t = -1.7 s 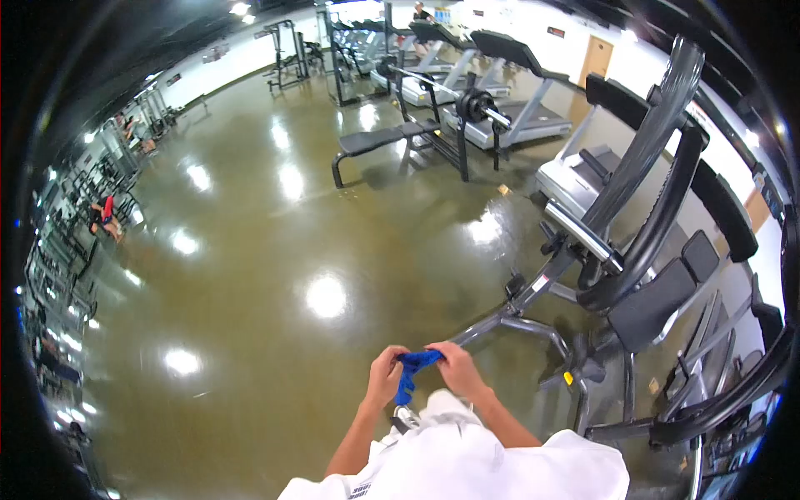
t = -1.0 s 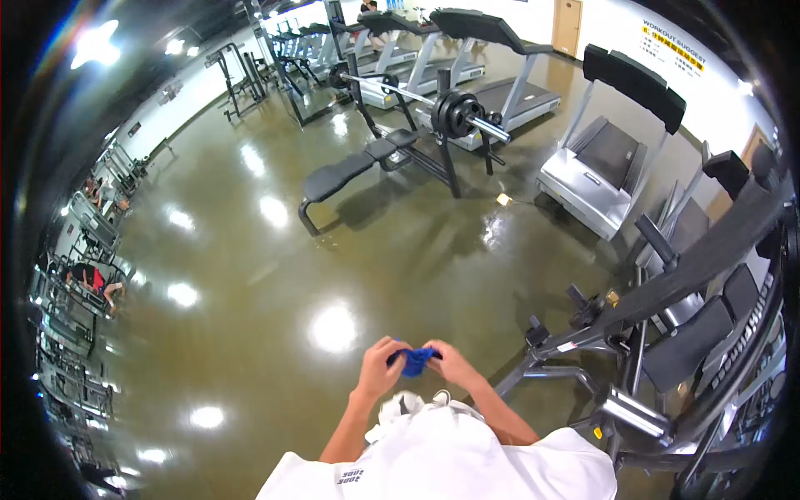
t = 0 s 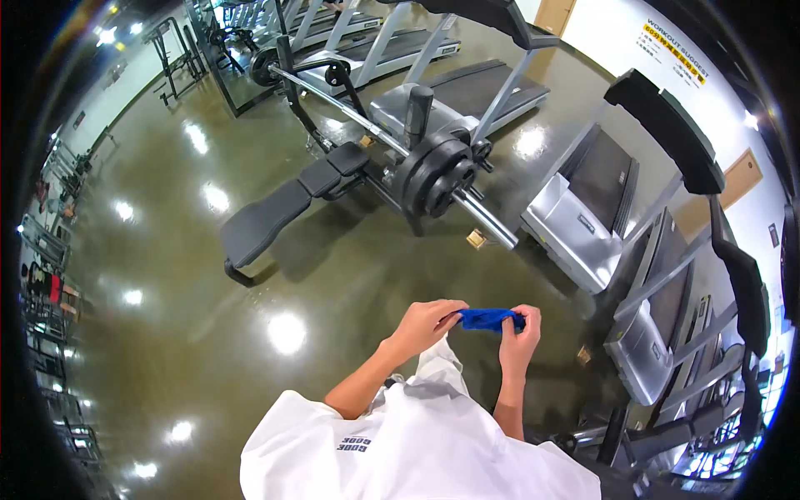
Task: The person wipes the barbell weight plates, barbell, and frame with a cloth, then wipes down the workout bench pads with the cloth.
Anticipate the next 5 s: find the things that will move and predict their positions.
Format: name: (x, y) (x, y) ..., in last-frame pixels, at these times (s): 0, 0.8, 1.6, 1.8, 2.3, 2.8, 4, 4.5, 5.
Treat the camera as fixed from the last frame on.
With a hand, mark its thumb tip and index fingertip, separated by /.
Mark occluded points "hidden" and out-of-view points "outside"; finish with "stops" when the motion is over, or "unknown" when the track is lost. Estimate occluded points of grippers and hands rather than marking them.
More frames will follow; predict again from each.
blue cleaning cloth: (488, 320) (455, 139) (456, 156) (466, 161) (462, 152) (450, 147) (454, 144) (450, 160) (453, 152)
left hand: (458, 317)/(466, 305) (431, 176)/(406, 150) (442, 174)/(421, 139) (430, 195)/(409, 160) (383, 227)/(381, 218) (414, 153)/(403, 139) (405, 152)/(401, 146) (398, 175)/(394, 167) (377, 192)/(363, 187)
right hand: (504, 318)/(512, 312) (433, 149)/(434, 135) (444, 132)/(446, 134) (448, 140)/(439, 149) (434, 133)/(438, 135) (419, 146)/(423, 129) (416, 147)/(419, 130) (436, 136)/(435, 139) (446, 139)/(435, 148)

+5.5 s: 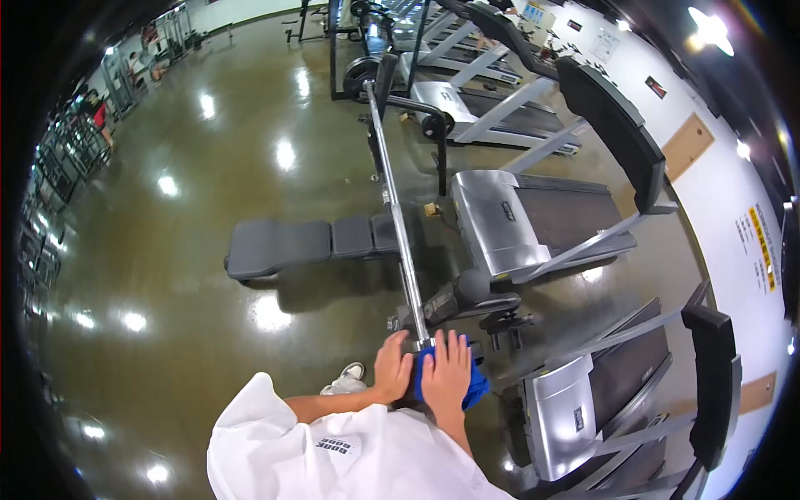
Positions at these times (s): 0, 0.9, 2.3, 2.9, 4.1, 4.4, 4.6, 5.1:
blue cleaning cloth: (458, 379) (479, 366) (483, 364) (476, 376) (483, 381) (468, 430) (446, 415) (440, 425)
left hand: (409, 357)/(404, 333) (397, 348)/(406, 332) (397, 374)/(402, 351) (419, 413)/(436, 398) (364, 359)/(376, 366) (379, 344)/(381, 338) (429, 345)/(438, 339) (464, 398)/(484, 382)
right hand: (430, 356)/(442, 333) (484, 343)/(474, 334) (492, 372)/(491, 359) (484, 370)/(473, 364) (492, 380)/(487, 373) (441, 417)/(447, 410) (431, 419)/(448, 414) (446, 437)/(456, 429)

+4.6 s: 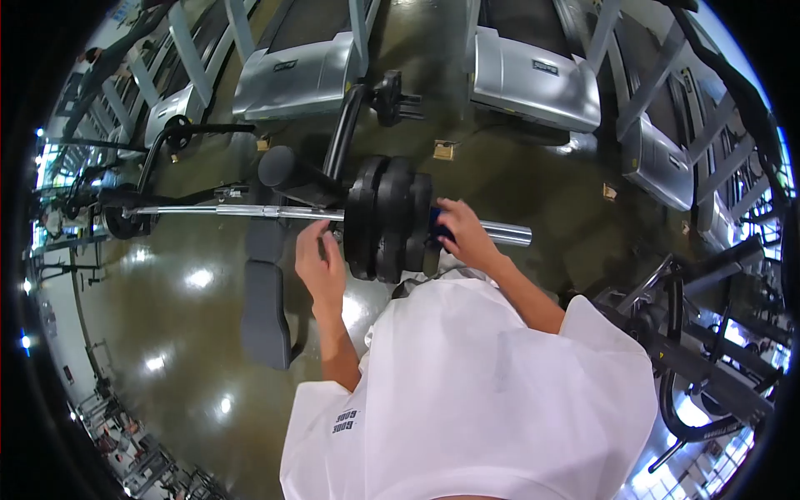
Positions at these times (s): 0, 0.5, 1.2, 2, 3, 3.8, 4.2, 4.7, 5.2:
blue cleaning cloth: (440, 224) (453, 230) (445, 228) (312, 154) (270, 176) (338, 212) (315, 221) (282, 210) (240, 212)
left hand: (330, 235)/(327, 222) (413, 207)/(403, 177) (412, 195)/(398, 173) (314, 277)/(313, 268) (243, 263)/(246, 256) (239, 226)/(242, 220) (202, 222)/(204, 217) (183, 241)/(185, 236) (172, 232)/(174, 227)
right hand: (438, 241)/(438, 222) (470, 229)/(465, 215) (458, 234)/(451, 215) (321, 187)/(316, 153) (274, 188)/(286, 154) (336, 232)/(348, 203) (310, 228)/(320, 205) (269, 217)/(280, 200) (237, 222)/(243, 197)

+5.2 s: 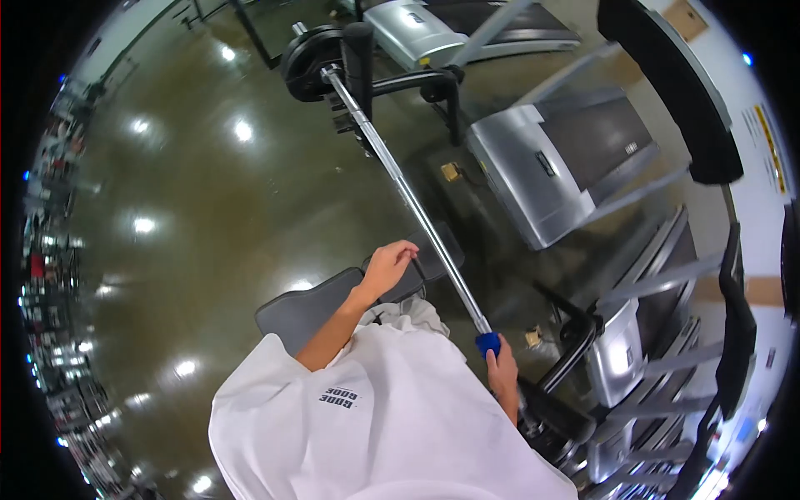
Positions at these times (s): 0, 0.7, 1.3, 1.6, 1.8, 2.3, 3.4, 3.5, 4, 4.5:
blue cleaning cloth: (489, 344) (397, 202) (380, 165) (373, 148) (368, 138) (429, 230) (355, 14) (336, 38) (367, 59) (409, 175)
left hand: (407, 252)/(414, 249) (370, 227)/(374, 220) (343, 201)/(346, 195) (380, 215)/(381, 207) (374, 239)/(378, 229) (333, 246)/(333, 237) (338, 232)/(337, 225) (341, 230)/(340, 224) (380, 122)/(370, 104) (375, 122)/(362, 96)
right hand: (483, 353)/(502, 335) (396, 190)/(410, 179) (350, 115)/(362, 114) (345, 109)/(359, 106) (359, 142)/(376, 131) (420, 235)/(435, 223) (334, 27)/(338, 23) (331, 26)/(340, 29) (385, 45)/(380, 41) (391, 91)/(391, 78)

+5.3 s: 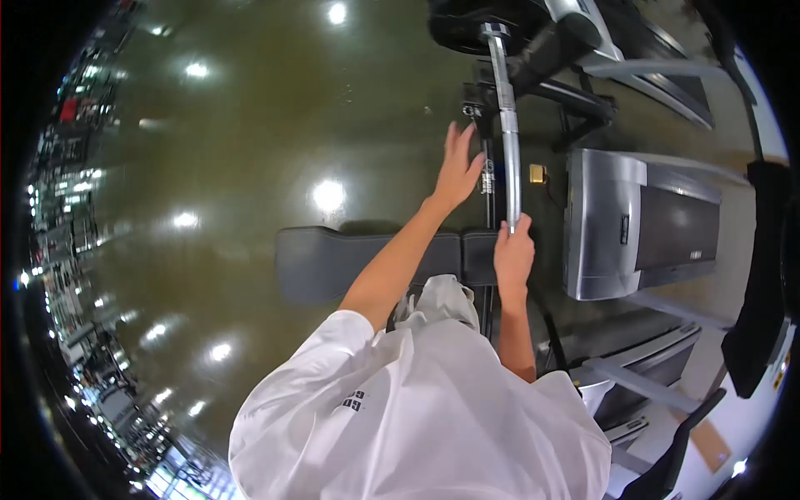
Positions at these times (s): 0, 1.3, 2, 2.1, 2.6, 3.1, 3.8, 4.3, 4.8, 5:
blue cleaning cloth: (500, 162) (500, 162) (500, 162) (500, 162) (500, 162) (500, 162) (500, 162) (500, 162) (504, 167) (509, 145)
left hand: (479, 161)/(467, 132) (276, 183)/(281, 179) (265, 135)/(268, 138) (287, 97)/(292, 99) outside outside outside (532, 2)/(530, 3) (531, 74)/(530, 80) (525, 78)/(527, 83)
right hand: (505, 223)/(518, 220) (529, 239)/(542, 235) (508, 229)/(532, 236) (461, 193)/(483, 205) (282, 126)/(282, 127) (412, 28)/(414, 31) (499, 6)/(493, 10) (511, 55)/(511, 54) (496, 157)/(496, 164) (506, 150)/(501, 153)

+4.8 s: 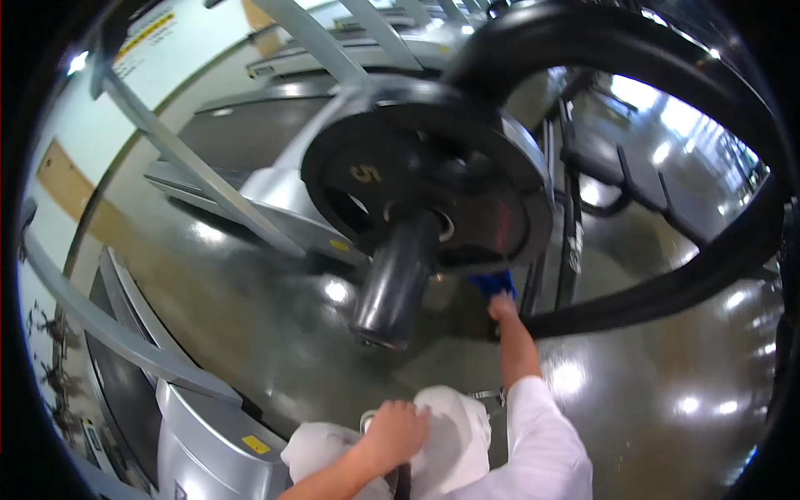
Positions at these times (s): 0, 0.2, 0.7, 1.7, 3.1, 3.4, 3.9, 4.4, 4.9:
blue cleaning cloth: (495, 284) (484, 310) outside hidden hidden hidden hidden hidden hidden
left hand: (418, 429)/(420, 417) (421, 424)/(417, 413) outside/(435, 472) (134, 333)/(152, 310) unknown
right hand: (492, 308)/(492, 298) (485, 307)/(494, 305) (480, 469)/(465, 473) (695, 66)/(710, 63) unknown

